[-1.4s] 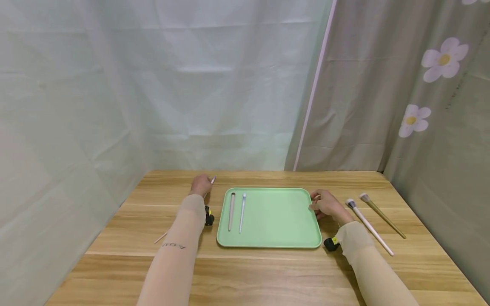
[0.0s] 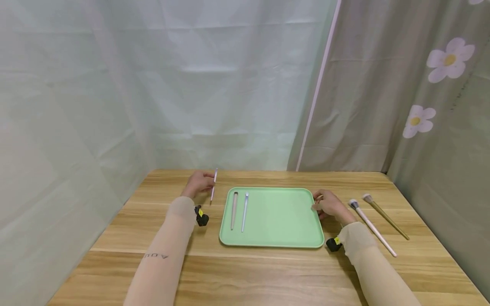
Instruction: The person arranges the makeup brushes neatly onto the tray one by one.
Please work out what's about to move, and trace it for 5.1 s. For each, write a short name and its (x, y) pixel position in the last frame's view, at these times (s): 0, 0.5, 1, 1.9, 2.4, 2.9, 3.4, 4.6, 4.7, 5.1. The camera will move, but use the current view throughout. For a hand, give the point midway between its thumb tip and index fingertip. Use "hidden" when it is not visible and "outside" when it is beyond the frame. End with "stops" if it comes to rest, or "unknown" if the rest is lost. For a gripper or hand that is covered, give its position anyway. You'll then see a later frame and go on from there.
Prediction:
small white makeup brush: (214, 185) (229, 180) (234, 184) (249, 201) (252, 210) stops
left hand: (207, 180) (221, 177) (227, 181) (242, 194) (247, 201) (249, 203) (248, 206) (249, 202) (249, 200) (247, 190)

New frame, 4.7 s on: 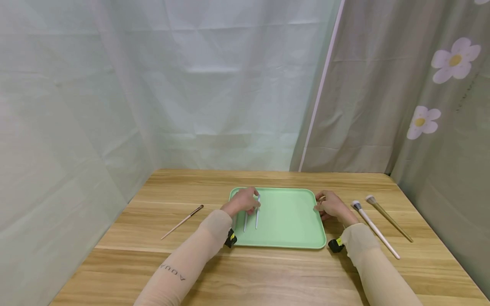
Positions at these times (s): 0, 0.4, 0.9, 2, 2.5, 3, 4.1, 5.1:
left hand: (251, 200) (249, 190) (237, 177) (204, 177) (191, 185) (184, 204) (182, 218) (188, 211)

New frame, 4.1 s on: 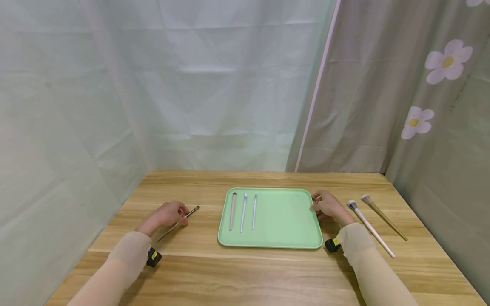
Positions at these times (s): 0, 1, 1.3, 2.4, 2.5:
pink makeup brush with dark tip: (178, 223) (186, 220) (194, 213) (217, 206) (221, 204)
left hand: (178, 220) (184, 212) (191, 205) (213, 195) (215, 194)

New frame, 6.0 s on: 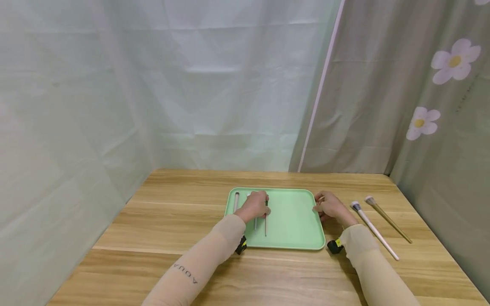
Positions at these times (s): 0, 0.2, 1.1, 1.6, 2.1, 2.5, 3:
left hand: (261, 207) (262, 207) (261, 202) (258, 193) (255, 192) (250, 190) (241, 186)

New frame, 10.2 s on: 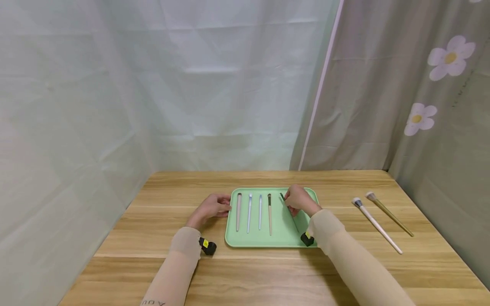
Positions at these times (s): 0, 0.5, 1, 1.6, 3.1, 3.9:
thin dark green makeup brush: (290, 212) (285, 215) (282, 214) stops
right hand: (279, 204) (275, 206) (272, 208) (272, 208) (289, 192) unknown

